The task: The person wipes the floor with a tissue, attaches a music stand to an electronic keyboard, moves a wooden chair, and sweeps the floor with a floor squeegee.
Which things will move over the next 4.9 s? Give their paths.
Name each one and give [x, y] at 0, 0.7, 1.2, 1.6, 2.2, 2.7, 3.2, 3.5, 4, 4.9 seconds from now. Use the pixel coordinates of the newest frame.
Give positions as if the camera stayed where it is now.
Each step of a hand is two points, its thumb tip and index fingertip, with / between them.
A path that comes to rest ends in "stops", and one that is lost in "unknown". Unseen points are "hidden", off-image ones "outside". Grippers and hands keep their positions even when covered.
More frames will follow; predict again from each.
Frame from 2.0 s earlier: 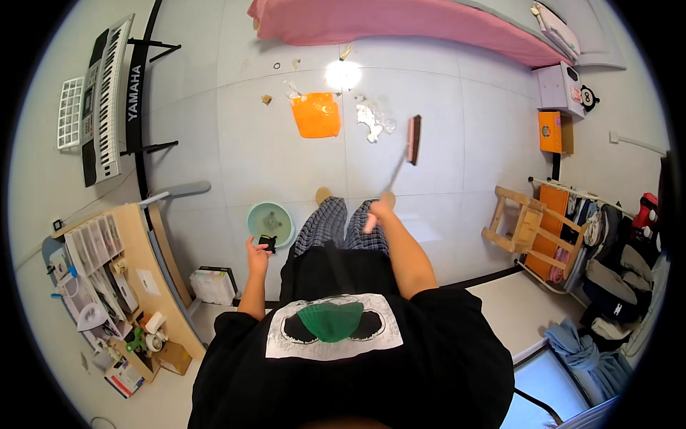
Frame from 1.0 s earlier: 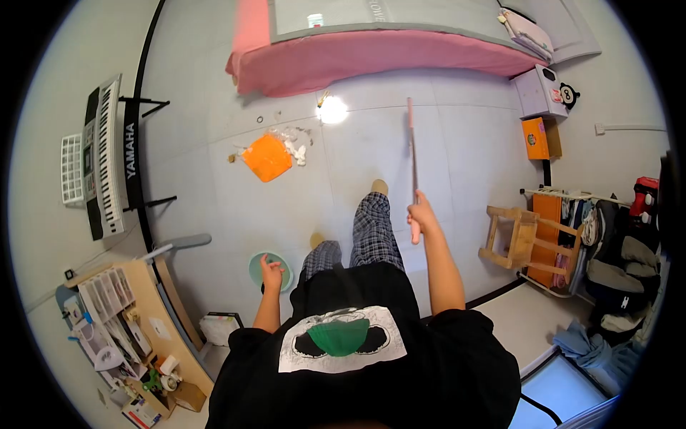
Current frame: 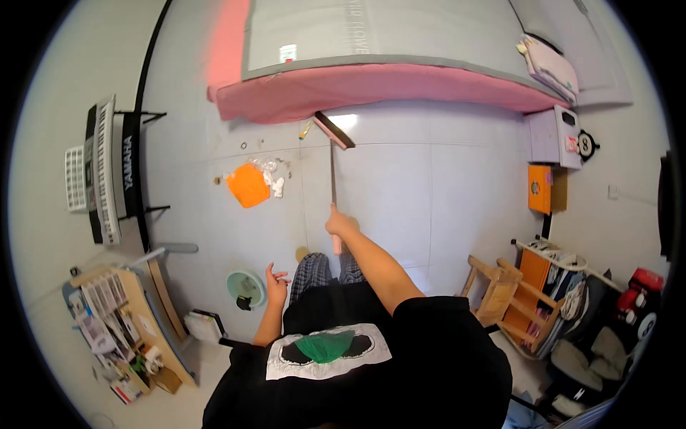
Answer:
pink long-handled floor squeegee broom: [333, 172] [339, 179] [227, 180] [172, 187] [261, 205] [283, 199] [193, 199] [176, 206] [217, 235] [145, 197]
orange plastic bag: [248, 184] [248, 184] [248, 184] [248, 184] [248, 184] [248, 184] [248, 184] [248, 184] [248, 184] [209, 173]
crumpled white tissue: [278, 186] [278, 186] [278, 186] [278, 186] [278, 186] [278, 186] [278, 186] [278, 186] [278, 186] [229, 152]
clear plastic wrapper: [268, 166] [268, 166] [268, 166] [268, 166] [268, 166] [268, 166] [231, 164] [201, 172] [179, 179] [153, 164]
yellowish peel-like scrap: [305, 131] [305, 131] [305, 131] [305, 131] [305, 131] [305, 131] [239, 148] [194, 164] [167, 174] [151, 168]
left hand: [280, 282]/[272, 264] [258, 292]/[248, 278] [195, 296]/[186, 285] [186, 286]/[179, 276] [179, 264]/[172, 251] [182, 262]/[177, 247] [145, 254]/[141, 241] [140, 255]/[136, 242] [140, 253]/[138, 240] [114, 239]/[112, 227]
right hand: [333, 224]/[338, 201] [334, 219]/[342, 199] [229, 213]/[235, 195] [186, 217]/[187, 202] [266, 256]/[271, 234] [269, 236]/[282, 223] [186, 237]/[197, 221] [174, 241]/[183, 225] [206, 266]/[218, 253] [135, 214]/[147, 206]

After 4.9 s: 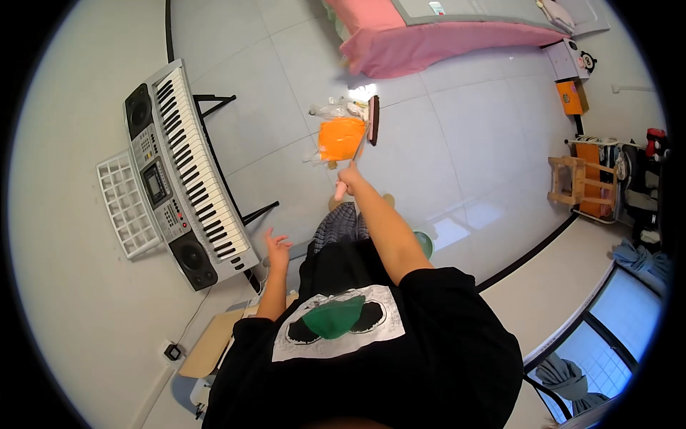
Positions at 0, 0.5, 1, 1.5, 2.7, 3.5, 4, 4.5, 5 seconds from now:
pink long-handled floor squeegee broom: [359, 145] [401, 183] [359, 168] [343, 141] [337, 235] [271, 243] [281, 225] [321, 198] [317, 203]
orange plastic bag: [340, 138] [315, 125] stops
crumpled white tissue: [361, 109] [334, 97] stops
clear plastic wrapper: [332, 109] [291, 99] stops
left hand: [283, 246]/[271, 228] [288, 231]/[281, 211] [272, 228]/[265, 208] [275, 231]/[262, 215] [467, 225]/[456, 234] [458, 168]/[451, 175] [457, 169]/[450, 176] [457, 178]/[448, 186] [463, 179]/[454, 187]
right hand: [342, 176]/[353, 161] [387, 218]/[397, 201] [326, 191]/[337, 180] [343, 180]/[351, 162] [370, 207]/[375, 202] [281, 229]/[277, 225] [301, 191]/[290, 193] [350, 139]/[335, 146] [344, 154]/[329, 161]

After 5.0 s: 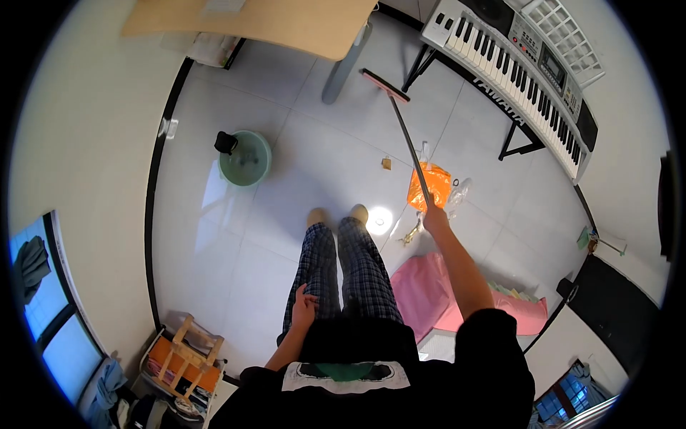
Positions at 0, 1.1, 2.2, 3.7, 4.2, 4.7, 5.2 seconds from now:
pink long-handled floor squeegee broom: [409, 143] [311, 182] [294, 79] [276, 53] [290, 105] [284, 123] [261, 48]
left hand: [308, 301]/[306, 286] [251, 304]/[246, 291] [218, 215]/[211, 209] [215, 222]/[207, 216] [218, 212]/[211, 206] [220, 206]/[214, 199] [225, 198]/[218, 194]
right hand: [428, 215]/[433, 196] [330, 275]/[337, 252] [296, 106]/[304, 97] [290, 76]/[290, 66] [319, 157]/[314, 138] [305, 186]/[311, 178] [280, 79]/[281, 68]

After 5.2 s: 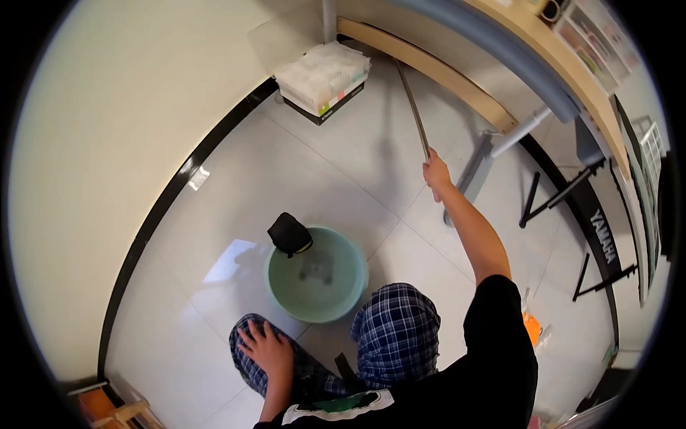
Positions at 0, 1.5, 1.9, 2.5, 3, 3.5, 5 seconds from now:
pink long-handled floor squeegee broom: [413, 105] [415, 91] [403, 85] [441, 149] [463, 276] [478, 427] [532, 344]
left hand: [278, 338]/[265, 326] [270, 350]/[257, 338] [270, 349]/[257, 337] [256, 382]/[244, 368] outside outside unknown
right hand: [427, 167]/[430, 151] [438, 129]/[434, 114] [432, 132]/[427, 115] [486, 243]/[485, 215] [484, 409]/[491, 378] unknown

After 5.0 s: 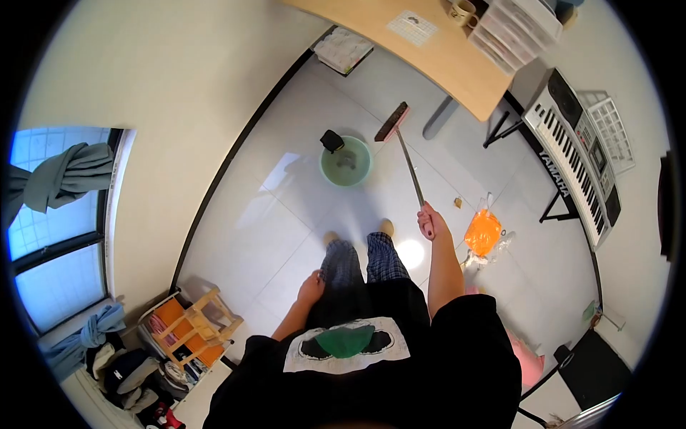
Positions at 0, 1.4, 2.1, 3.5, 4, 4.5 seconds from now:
pink long-handled floor squeegee broom: [409, 165] [474, 202] [525, 273] [528, 182] [512, 213] [530, 199]
left hand: [321, 280]/[320, 272] [347, 242]/[353, 229] [459, 267]/[464, 255] [449, 226]/[453, 217] [446, 235]/[452, 228] [446, 218]/[451, 211]
right hand: [424, 205]/[423, 202] [473, 233]/[470, 232] [515, 305]/[513, 304] [510, 192]/[509, 187] [490, 226]/[488, 221] [512, 208]/[511, 202]

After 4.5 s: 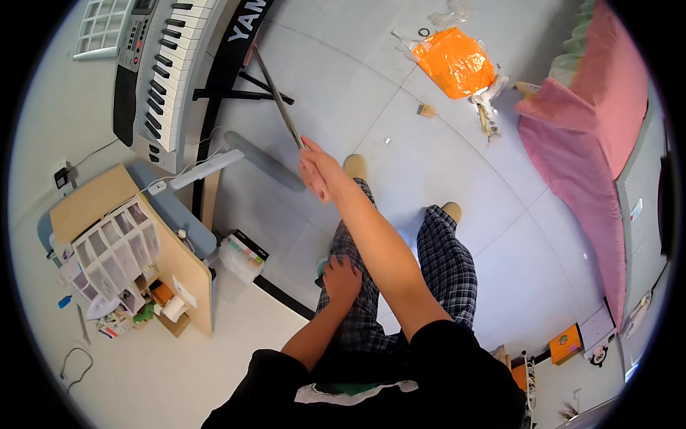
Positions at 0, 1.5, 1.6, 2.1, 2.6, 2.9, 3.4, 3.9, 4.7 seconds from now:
pink long-handled floor squeegee broom: [279, 102] [269, 55] [275, 54] [363, 77] [291, 26] [310, 3] [406, 47] [309, 4] [355, 16]
left hand: [353, 269]/[344, 258] [331, 257]/[325, 248] [331, 256]/[324, 247] [332, 258]/[326, 250] [329, 256]/[323, 247] [329, 255]/[323, 245] [337, 256]/[331, 248] [327, 247]/[321, 238] [309, 254]/[308, 243]
right hand: [304, 156]/[303, 141] [284, 96]/[287, 89] [290, 93]/[292, 86] [390, 172]/[388, 156] [316, 62]/[313, 59] [334, 29]/[333, 29] [446, 129]/[437, 117] [343, 53]/[341, 47] [409, 96]/[404, 88]

